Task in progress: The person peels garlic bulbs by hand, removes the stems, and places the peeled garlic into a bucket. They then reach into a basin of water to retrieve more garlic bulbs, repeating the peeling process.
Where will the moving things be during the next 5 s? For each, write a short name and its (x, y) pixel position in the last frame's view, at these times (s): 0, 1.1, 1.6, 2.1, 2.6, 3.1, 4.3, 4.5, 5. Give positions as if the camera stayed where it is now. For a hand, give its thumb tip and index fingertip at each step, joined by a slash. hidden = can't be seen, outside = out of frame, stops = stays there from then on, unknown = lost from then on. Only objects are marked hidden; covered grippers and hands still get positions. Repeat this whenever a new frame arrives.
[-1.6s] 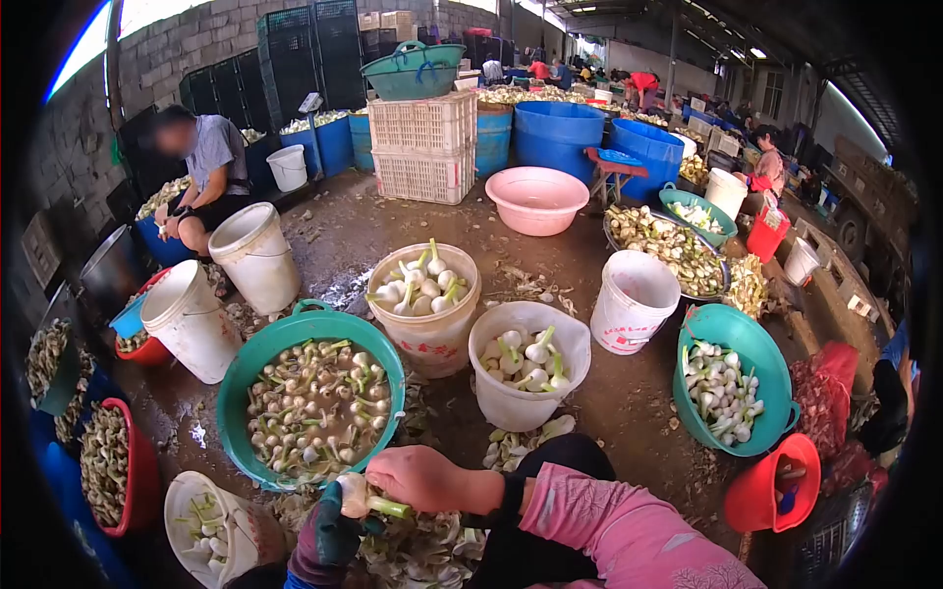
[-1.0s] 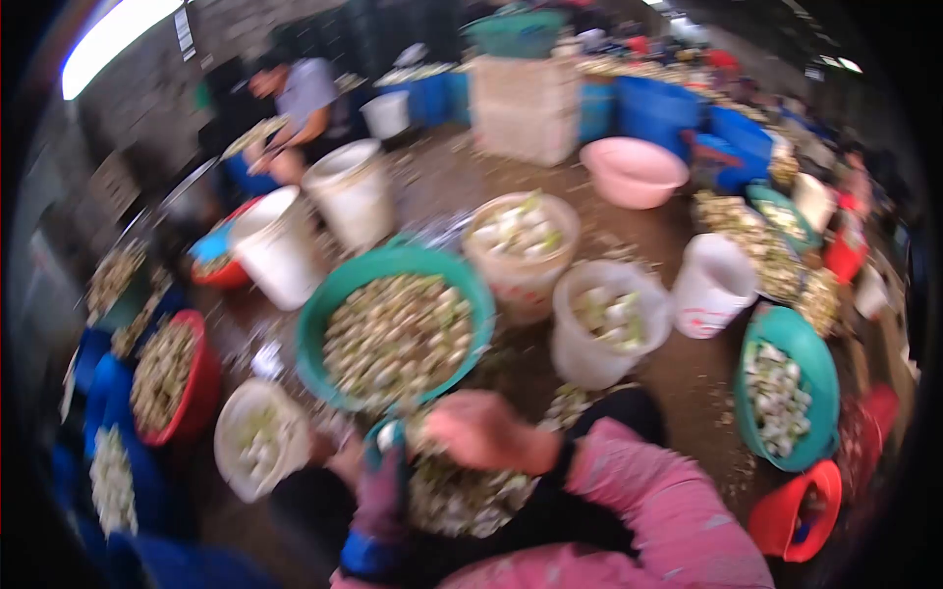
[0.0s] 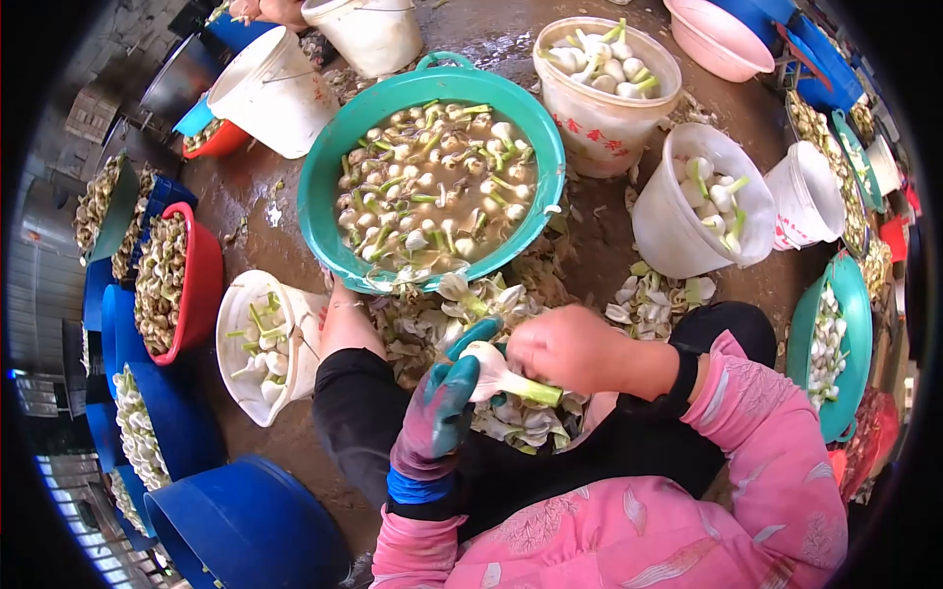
garlic bulb with green stem: (489, 371) (529, 354) (543, 352) (457, 369) (503, 363) (513, 357) (548, 264) (708, 147) (742, 188)
left hand: (471, 361)/(493, 332) (534, 390)/(519, 366) (519, 399)/(514, 351) (421, 423)/(480, 358) (501, 423)/(482, 360) (526, 413)/(505, 357) (454, 350)/(460, 355) (442, 330)/(463, 339) (450, 310)/(480, 307)
right hand: (520, 344)/(526, 347) (546, 376)/(553, 374) (544, 362)/(535, 374) (633, 285)/(616, 305) (528, 396)/(522, 375) (543, 361)/(573, 352) (578, 324)/(571, 316) (718, 162)/(699, 174) (527, 170)/(526, 170)

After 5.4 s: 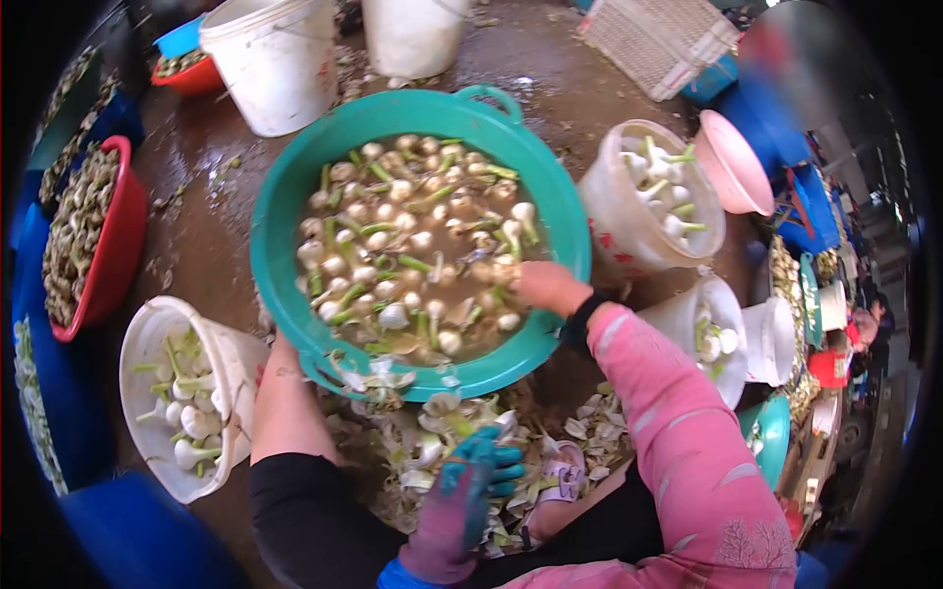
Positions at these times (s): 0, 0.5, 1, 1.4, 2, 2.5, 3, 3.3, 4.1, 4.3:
garlic bulb with green stem: (495, 274) (549, 515) (566, 569) (531, 574) (562, 559) (564, 586) outside outside (590, 583) (578, 562)
left hand: (479, 445)/(493, 432) (533, 520)/(549, 496) (562, 579)/(564, 552) (504, 585)/(503, 537) (593, 578)/(582, 549) outside/(590, 578) outside outside/(590, 585) outside/(575, 562) (548, 584)/(563, 566)
right hand: (518, 289)/(524, 286) (589, 520)/(580, 497) (591, 578)/(587, 568) (599, 535)/(598, 516) (565, 521)/(562, 513) (574, 566)/(570, 567) (579, 586)/(575, 588) (600, 584)/outside (656, 565)/(626, 562) (632, 565)/(612, 556)

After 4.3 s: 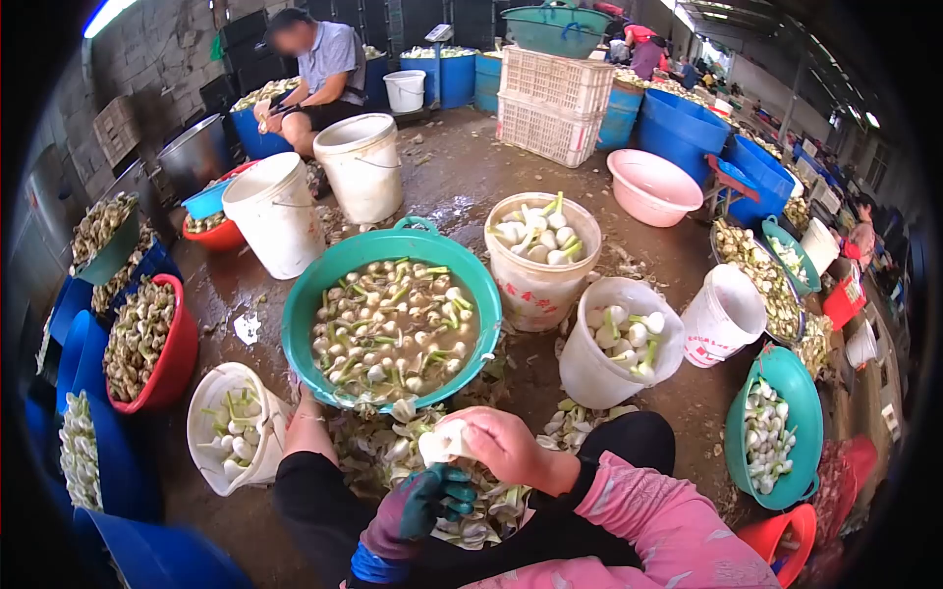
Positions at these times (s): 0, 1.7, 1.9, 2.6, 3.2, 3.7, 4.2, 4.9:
garlic bulb with green stem: hidden hidden hidden (378, 365) (445, 450) (435, 465) (426, 449) (441, 469)
left hand: (439, 476)/(466, 480) (436, 440)/(446, 435) (388, 423)/(407, 423) (355, 403)/(386, 398) (446, 450)/(459, 447) (413, 462)/(443, 453) (441, 459)/(435, 442) (458, 479)/(449, 466)
right hand: (469, 431)/(453, 425) (494, 404)/(493, 414) (456, 353)/(455, 359) (392, 368)/(388, 361) (466, 450)/(469, 445) (495, 416)/(502, 410) (455, 451)/(458, 446) (464, 457)/(466, 455)

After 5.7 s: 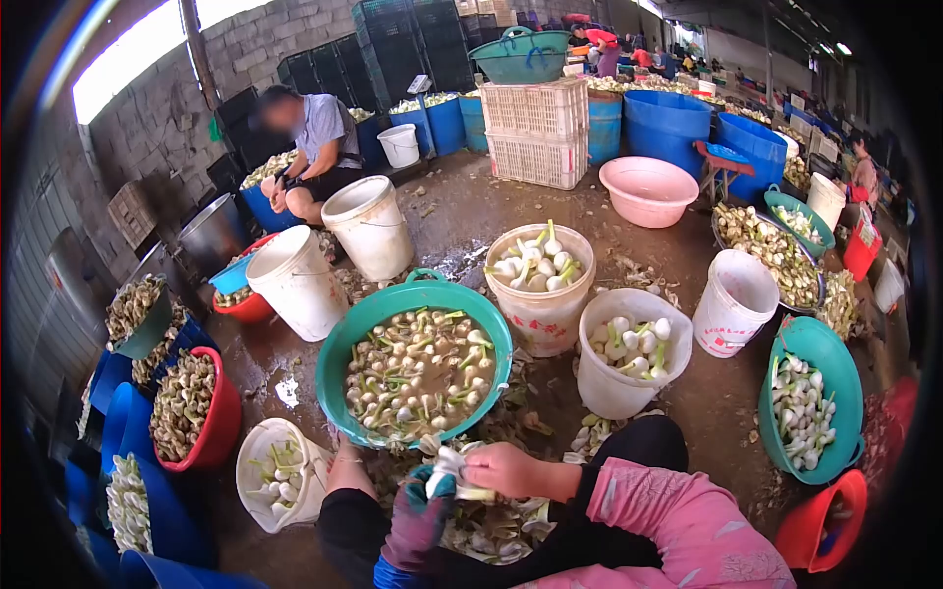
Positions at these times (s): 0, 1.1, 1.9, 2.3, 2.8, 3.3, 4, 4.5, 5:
garlic bulb with green stem: hidden hidden (419, 371) (437, 442) (426, 473) (439, 455) (446, 467) (463, 440) (549, 307)
left hand: (451, 483)/(451, 477) (387, 448)/(405, 443) (393, 427)/(422, 425) (427, 441)/(452, 440) (404, 468)/(431, 462) (438, 462)/(440, 451) (431, 468)/(454, 451) (446, 457)/(476, 456) (437, 461)/(459, 463)
right hand: (464, 477)/(471, 478) (463, 360)/(464, 359) (431, 377)/(436, 373) (453, 436)/(448, 428) (487, 450)/(489, 448) (469, 470)/(478, 461) (484, 406)/(476, 414) (453, 437)/(455, 434) (571, 282)/(549, 288)

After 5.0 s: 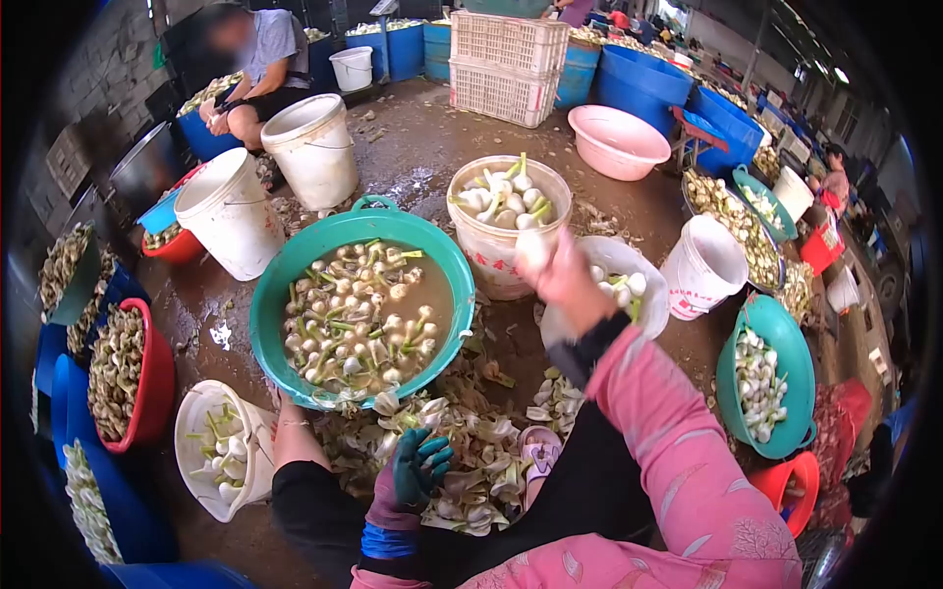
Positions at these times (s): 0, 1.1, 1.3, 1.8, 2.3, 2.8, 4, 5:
garlic bulb with brownish skin: hidden (401, 309) (391, 363) (414, 444) (420, 447) (444, 441) (428, 456) (440, 482)
left hand: (405, 433)/(429, 431) (376, 410)/(397, 409) (380, 401)/(368, 386) (401, 441)/(422, 436) (423, 465)/(431, 443) (442, 449)/(464, 451) (392, 466)/(429, 443) (424, 492)/(429, 454)
right hand: (563, 223)/(534, 227) (390, 296)/(394, 306) (385, 341)/(383, 359) (428, 444)/(441, 433) (447, 454)/(452, 448) (464, 437)/(469, 431) (479, 380)/(482, 378) (471, 399)/(475, 399)

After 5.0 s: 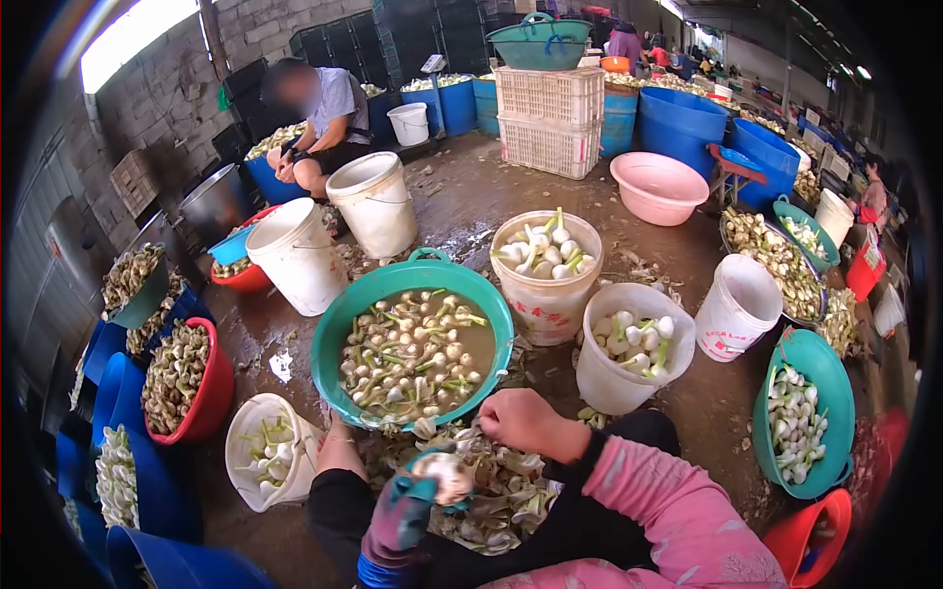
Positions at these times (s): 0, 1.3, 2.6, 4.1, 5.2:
garlic bulb with brownish skin: (443, 477) (438, 458) (450, 474) (335, 441) (575, 251)
left hand: (426, 479)/(439, 456) (448, 483)/(443, 457) (434, 479)/(458, 466) (305, 440)/(309, 459) (373, 431)/(384, 437)
right hand: (487, 420)/(491, 421) (467, 466)/(476, 460) (483, 423)/(489, 422) (512, 454)/(514, 476) (572, 249)/(567, 257)

